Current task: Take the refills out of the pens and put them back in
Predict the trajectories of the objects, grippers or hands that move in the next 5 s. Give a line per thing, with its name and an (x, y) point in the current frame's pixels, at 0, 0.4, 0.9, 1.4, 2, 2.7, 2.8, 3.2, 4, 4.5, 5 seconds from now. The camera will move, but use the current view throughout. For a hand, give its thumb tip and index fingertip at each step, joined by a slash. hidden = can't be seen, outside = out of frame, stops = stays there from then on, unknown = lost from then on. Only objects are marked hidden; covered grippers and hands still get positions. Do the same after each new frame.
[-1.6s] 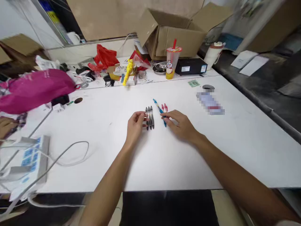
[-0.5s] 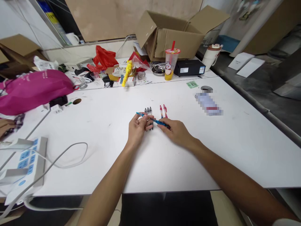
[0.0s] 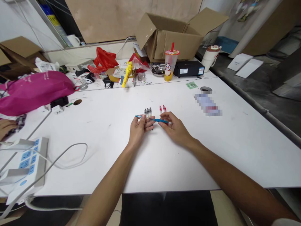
blue pen: (152, 119) (152, 119) (150, 118) (142, 116) (145, 116) (141, 114) (141, 114) (141, 115) (145, 116) (150, 118) (153, 120)
left hand: (146, 114)/(146, 118) (146, 114)/(146, 118) (140, 114)/(142, 117) (135, 112)/(136, 115) (139, 111)/(139, 113) (132, 112)/(135, 112) (133, 112)/(135, 112) (133, 111)/(135, 113) (139, 113)/(140, 115) (141, 113)/(142, 115) (150, 115)/(150, 118)
right hand: (160, 122)/(160, 118) (160, 121)/(160, 116) (162, 120)/(160, 116) (170, 113)/(169, 112) (163, 118)/(162, 121) (165, 117)/(165, 117) (165, 117)/(165, 117) (165, 116)/(166, 118) (169, 113)/(164, 119) (162, 122)/(160, 121) (162, 121)/(161, 125)

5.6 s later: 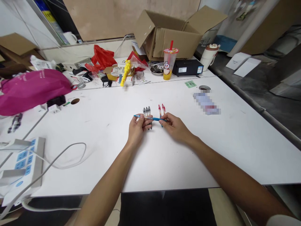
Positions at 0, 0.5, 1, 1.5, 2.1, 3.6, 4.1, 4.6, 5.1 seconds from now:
red pen with blue grip: (160, 113) (160, 113) (160, 113) (160, 113) (160, 113) (150, 119) (152, 118) stops
left hand: (145, 113)/(144, 117) (145, 114)/(144, 115) (144, 114)/(137, 111) (146, 115)/(138, 107) (142, 116)/(142, 114) (146, 113)/(146, 114) (145, 112)/(145, 115) (145, 112)/(146, 116) (138, 114)/(139, 117)
right hand: (160, 120)/(162, 124) (159, 123)/(161, 128) (161, 119)/(160, 123) (156, 128)/(160, 137) (151, 125)/(159, 132) (160, 119)/(154, 126) (160, 120)/(158, 117) (160, 120)/(159, 116) (162, 117)/(163, 115)

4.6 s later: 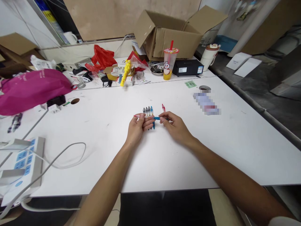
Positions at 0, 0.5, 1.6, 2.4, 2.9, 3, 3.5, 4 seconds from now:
left hand: (145, 112)/(146, 116) (138, 115)/(139, 117) (138, 111)/(139, 114) (142, 112)/(141, 115) (138, 111)/(138, 115) (139, 111)/(138, 115) (144, 112)/(143, 116) (146, 113)/(146, 116)
right hand: (160, 120)/(159, 116) (162, 117)/(163, 115) (162, 116)/(162, 121) (161, 118)/(162, 123) (161, 119)/(161, 118) (161, 120)/(161, 118) (161, 122)/(158, 117) (160, 121)/(159, 124)

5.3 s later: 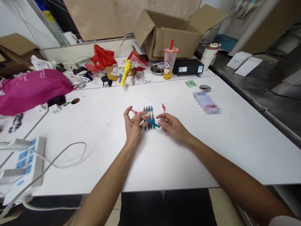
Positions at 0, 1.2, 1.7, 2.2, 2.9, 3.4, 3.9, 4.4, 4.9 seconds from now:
red pen with blue grip: (146, 119) (156, 117) stops
red pen with red grip: (164, 109) (164, 109) (157, 110) (151, 119) (152, 118) (152, 118) (151, 117) (142, 115) (145, 116)
left hand: (142, 113)/(133, 108) (143, 115)/(145, 115) (143, 113)/(144, 113) (147, 112)/(147, 115) (147, 112)/(146, 115) (147, 113)/(147, 117) (138, 112)/(142, 115) (133, 110)/(135, 114) (140, 110)/(141, 114)
right hand: (158, 123)/(157, 120) (157, 121)/(165, 131) (162, 117)/(165, 122) (159, 118)/(158, 131) (159, 120)/(160, 117) (159, 120)/(158, 119) (162, 118)/(160, 116) (172, 110)/(173, 110) (162, 117)/(163, 120)

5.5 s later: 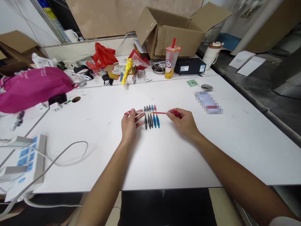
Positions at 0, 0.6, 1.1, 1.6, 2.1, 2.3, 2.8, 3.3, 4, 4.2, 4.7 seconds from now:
red pen with red grip: (142, 112) (147, 115) (149, 116) (150, 116) (154, 119) (153, 118) (152, 118) (152, 117) (150, 118) (150, 119) (148, 121)
left hand: (134, 108)/(137, 111) (143, 109)/(143, 114) (141, 109)/(141, 112) (142, 109)/(142, 113) (150, 112)/(150, 115) (149, 112)/(150, 116) (147, 112)/(147, 116) (148, 112)/(147, 115) (149, 113)/(148, 116) (149, 113)/(148, 115) (144, 112)/(138, 108)
right hand: (167, 113)/(168, 118) (166, 114)/(162, 119) (163, 119)/(161, 119) (163, 120)/(160, 119) (161, 122)/(160, 121) (160, 121)/(159, 118) (161, 120)/(160, 121) (161, 120)/(162, 125) (159, 123)/(158, 126) (159, 123)/(159, 130) (165, 115)/(160, 121)

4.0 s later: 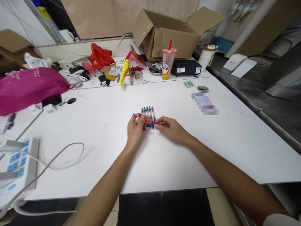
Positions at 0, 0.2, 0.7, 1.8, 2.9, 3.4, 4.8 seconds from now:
red pen with red grip: (148, 120) (148, 120) (146, 122) (160, 115) (164, 114) (164, 111) (164, 111)
left hand: (147, 114)/(146, 117) (147, 115)/(146, 117) (142, 113)/(136, 110) (144, 116)/(145, 113) (144, 115)/(145, 116) (143, 115)/(145, 116) (143, 112)/(144, 113)
right hand: (157, 124)/(156, 128) (157, 124)/(157, 132) (162, 116)/(158, 122) (164, 120)/(168, 128) (166, 123)/(169, 129) (164, 123)/(168, 128) (162, 116)/(156, 121)

